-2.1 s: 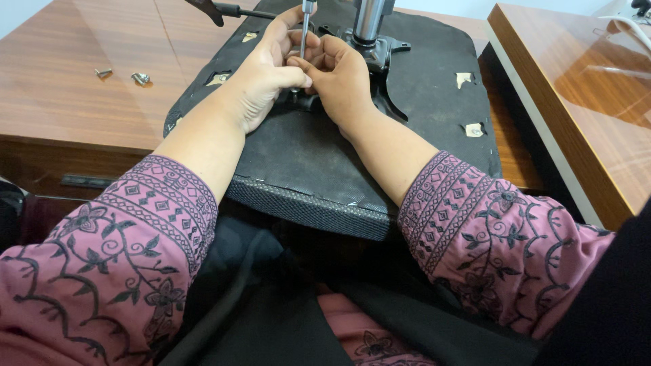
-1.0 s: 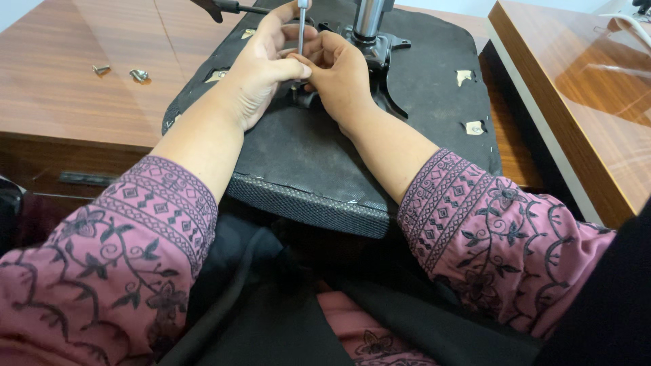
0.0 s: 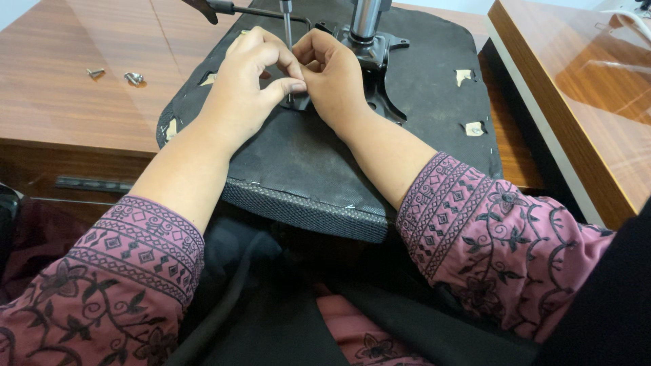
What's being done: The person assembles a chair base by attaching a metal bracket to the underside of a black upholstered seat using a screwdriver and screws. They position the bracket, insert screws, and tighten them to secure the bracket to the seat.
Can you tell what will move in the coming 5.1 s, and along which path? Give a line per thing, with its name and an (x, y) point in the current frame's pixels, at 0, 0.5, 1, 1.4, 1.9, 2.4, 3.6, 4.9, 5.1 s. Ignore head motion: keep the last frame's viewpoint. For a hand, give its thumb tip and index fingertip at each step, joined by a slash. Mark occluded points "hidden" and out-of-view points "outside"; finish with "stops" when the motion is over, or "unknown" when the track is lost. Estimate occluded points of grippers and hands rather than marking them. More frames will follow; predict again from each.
left hand: (302, 88)/(294, 78) (301, 86)/(294, 75) (297, 72)/(291, 64) (300, 81)/(302, 67) (288, 60)/(282, 38) (299, 28)/(289, 22) (298, 34)/(294, 24) (288, 43)/(297, 13) (299, 44)/(294, 13)
right hand: (287, 65)/(294, 61) (289, 64)/(293, 59) (289, 64)/(294, 59) (291, 71)/(294, 61) (286, 65)/(295, 62) (284, 67)/(290, 63) (292, 81)/(291, 75) (287, 83)/(292, 75) (289, 84)/(296, 82)

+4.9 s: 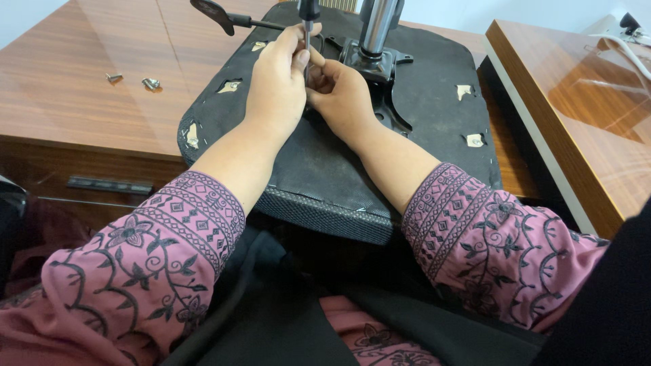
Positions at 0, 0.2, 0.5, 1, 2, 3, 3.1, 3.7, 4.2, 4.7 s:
black-handled screwdriver: (307, 27) (302, 25) (310, 27) (320, 30) (307, 27) (313, 28) (304, 24) (301, 27) stops
left hand: (304, 52)/(313, 25) (314, 54)/(311, 25) (312, 58)/(314, 27) (323, 56)/(314, 43) (313, 59)/(312, 32) (313, 57)/(312, 33) (308, 52)/(307, 27) (316, 56)/(308, 23) (310, 54)/(310, 21) (307, 54)/(309, 18)
right hand: (300, 89)/(304, 82) (302, 90)/(308, 88) (300, 89)/(310, 90) (300, 84)/(303, 73) (299, 88)/(307, 88) (302, 89)/(304, 83) (300, 90)/(303, 82) (297, 91)/(304, 86) (308, 104)/(300, 81) (306, 98)/(296, 82)

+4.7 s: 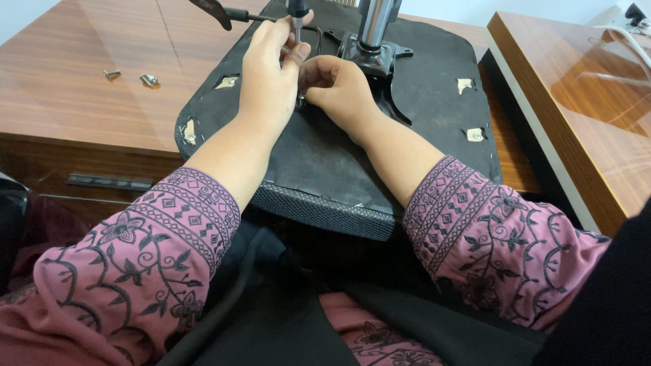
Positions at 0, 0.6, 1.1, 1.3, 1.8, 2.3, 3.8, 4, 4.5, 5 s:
left hand: (307, 49)/(309, 12) (311, 48)/(309, 21) (304, 42)/(305, 24) (312, 52)/(304, 24) (302, 49)/(304, 16) (302, 45)/(298, 16) (299, 43)/(297, 15) (299, 42)/(298, 15) (301, 49)/(300, 19) (304, 48)/(303, 31)
right hand: (307, 94)/(297, 78) (298, 86)/(305, 82) (296, 90)/(304, 79) (295, 88)/(307, 82) (297, 89)/(302, 80) (302, 73)/(298, 73) (300, 76)/(297, 70) stops

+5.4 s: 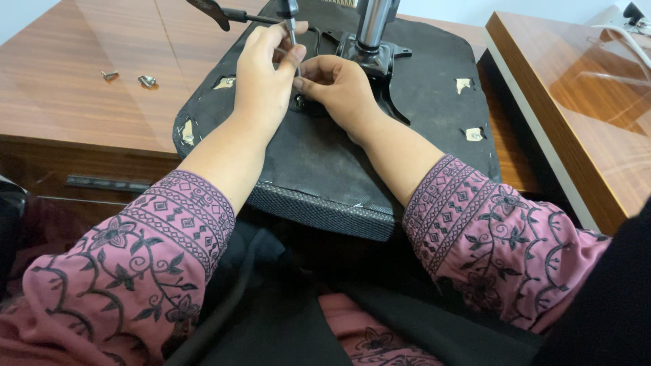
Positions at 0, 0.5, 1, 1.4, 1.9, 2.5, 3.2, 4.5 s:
black-handled screwdriver: (290, 24) (292, 24) (297, 24) (294, 24) (299, 27) (302, 31) (288, 20) (292, 25)
left hand: (300, 50)/(301, 25) (304, 47)/(295, 16) (304, 48)/(296, 16) (306, 58)/(295, 15) (309, 56)/(300, 17) (299, 56)/(292, 6) (290, 39)/(279, 6) (293, 36)/(298, 14)
right hand: (297, 83)/(294, 74) (298, 83)/(296, 76) (297, 82)/(298, 76) (295, 82)/(297, 78) (297, 81)/(299, 79) (297, 79)/(298, 73) (301, 105)/(299, 90) (308, 98)/(301, 85)

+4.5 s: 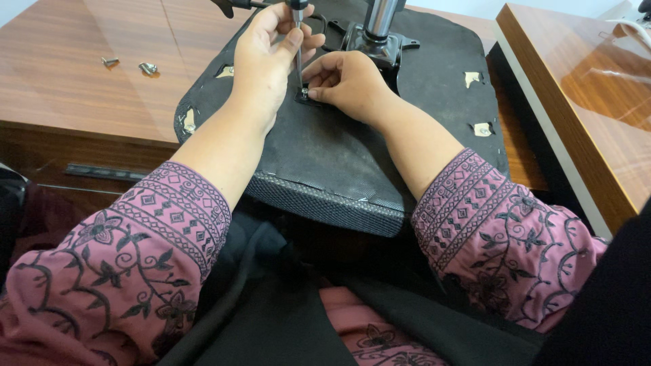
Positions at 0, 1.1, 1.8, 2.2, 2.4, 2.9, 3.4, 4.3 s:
left hand: (299, 29)/(304, 7) (309, 30)/(314, 7) (310, 45)/(305, 17) (299, 43)/(307, 18) (306, 36)/(305, 11) (307, 45)/(303, 8) (310, 47)/(309, 7) (309, 40)/(313, 9)
right hand: (313, 93)/(306, 80) (305, 88)/(305, 79) (302, 89)/(310, 83) (303, 87)/(306, 79) (302, 85)/(304, 79) (304, 68)/(303, 80) (304, 94)/(307, 82) (303, 80)/(307, 72)

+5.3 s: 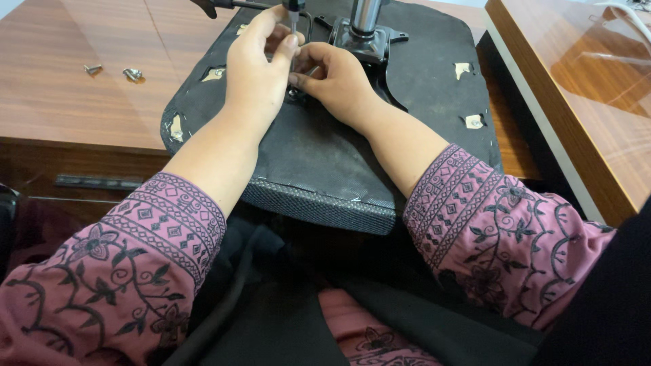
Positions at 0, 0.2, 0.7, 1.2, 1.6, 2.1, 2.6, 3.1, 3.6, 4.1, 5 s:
black-handled screwdriver: (294, 18) (297, 19) (287, 17) (292, 16) (290, 20) (291, 22) (287, 16) (281, 17) (280, 22) (267, 13) (263, 14)
left hand: (293, 39)/(290, 6) (305, 46)/(300, 24) (301, 38)/(287, 13) (293, 37)/(296, 17) (299, 46)/(296, 30) (298, 40)/(294, 32) (301, 37)/(290, 30) (290, 32)/(290, 25) (292, 41)/(294, 17) (273, 29)/outside (270, 30)/(272, 4)
right hand: (291, 80)/(297, 69) (291, 77)/(296, 70) (288, 73)/(292, 67) (288, 80)/(296, 72) (289, 73)/(293, 73) (292, 72)/(298, 73) (290, 74)/(296, 71) (289, 73)/(292, 67) (288, 74)/(296, 71) (297, 96)/(293, 85) (283, 97)/(303, 86)

